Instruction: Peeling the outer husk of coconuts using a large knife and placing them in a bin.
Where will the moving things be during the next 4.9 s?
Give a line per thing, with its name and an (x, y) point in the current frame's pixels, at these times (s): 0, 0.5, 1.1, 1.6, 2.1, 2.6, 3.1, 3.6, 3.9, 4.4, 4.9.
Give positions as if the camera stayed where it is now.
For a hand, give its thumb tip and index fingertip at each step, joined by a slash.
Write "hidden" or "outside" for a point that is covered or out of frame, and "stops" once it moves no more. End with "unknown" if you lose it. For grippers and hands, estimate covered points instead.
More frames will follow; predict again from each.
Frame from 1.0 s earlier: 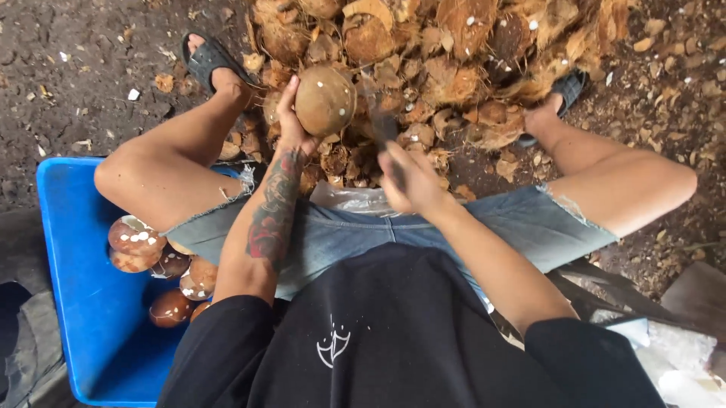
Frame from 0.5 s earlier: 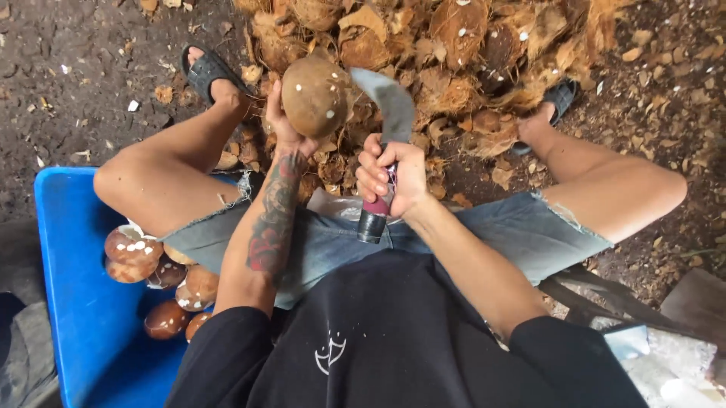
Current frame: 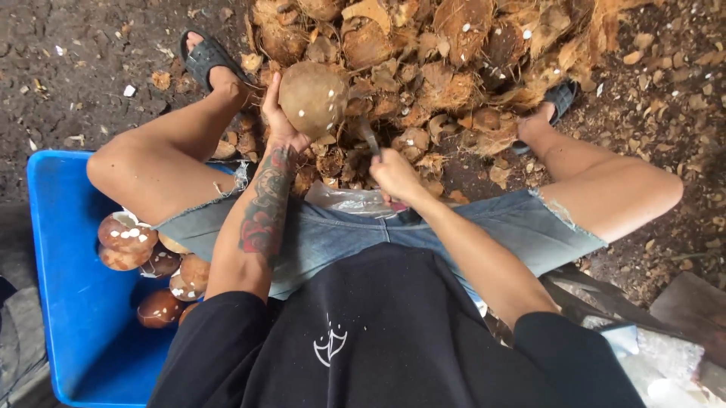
round brown husked coconut: (312, 99) (317, 105) (319, 99) (313, 91) (318, 97) (322, 99) (330, 105) (336, 109) (337, 104) (339, 110) (337, 112)
large curved knife: (373, 145) (387, 127) (367, 136) (384, 133) (358, 157) (366, 140) (366, 185) (368, 154) (376, 142) (381, 170) (381, 132)
left hand: (277, 75)/(309, 71) (281, 83)/(315, 80) (291, 77)/(312, 71) (275, 76)/(313, 65) (287, 73)/(319, 66) (293, 68)/(325, 65) (312, 71)/(328, 78) (323, 72)/(333, 82) (323, 70)/(335, 81) (323, 69)/(337, 76) (325, 73)/(329, 88)
right hand: (374, 165)/(373, 173) (386, 174)/(388, 182) (375, 165)/(378, 171) (373, 162)/(375, 157) (378, 192)/(377, 166) (379, 166)/(377, 155) (384, 192)/(386, 167) (381, 169)/(384, 161) (385, 166)/(391, 153) (386, 168)/(390, 163) (394, 158)/(391, 155)

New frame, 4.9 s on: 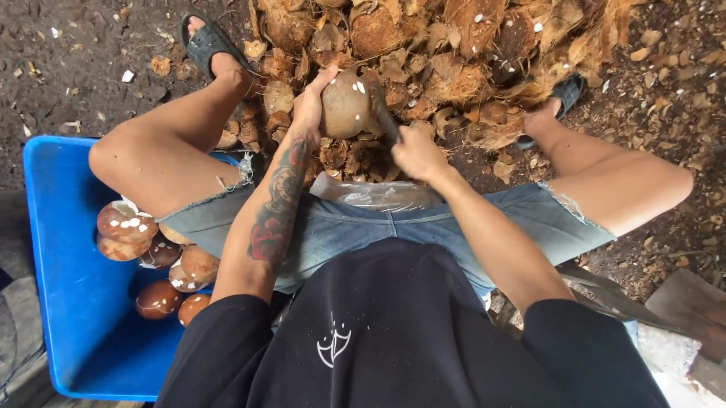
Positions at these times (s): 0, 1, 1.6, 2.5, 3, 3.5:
round brown husked coconut: (346, 105) (337, 96) (328, 86) (343, 92) (348, 94) (361, 80)
large curved knife: (389, 127) (438, 18) (431, 28) stops
left hand: (337, 65)/(338, 80) (299, 69)/(330, 64) (295, 61)/(322, 62) (316, 66)/(333, 69) (322, 65)/(335, 69) (326, 57)/(341, 56)
right hand: (401, 154)/(398, 150) (429, 38)/outside (370, 41)/(379, 28) (374, 97)/(368, 70) (370, 97)/(372, 73) (344, 96)/(369, 44)

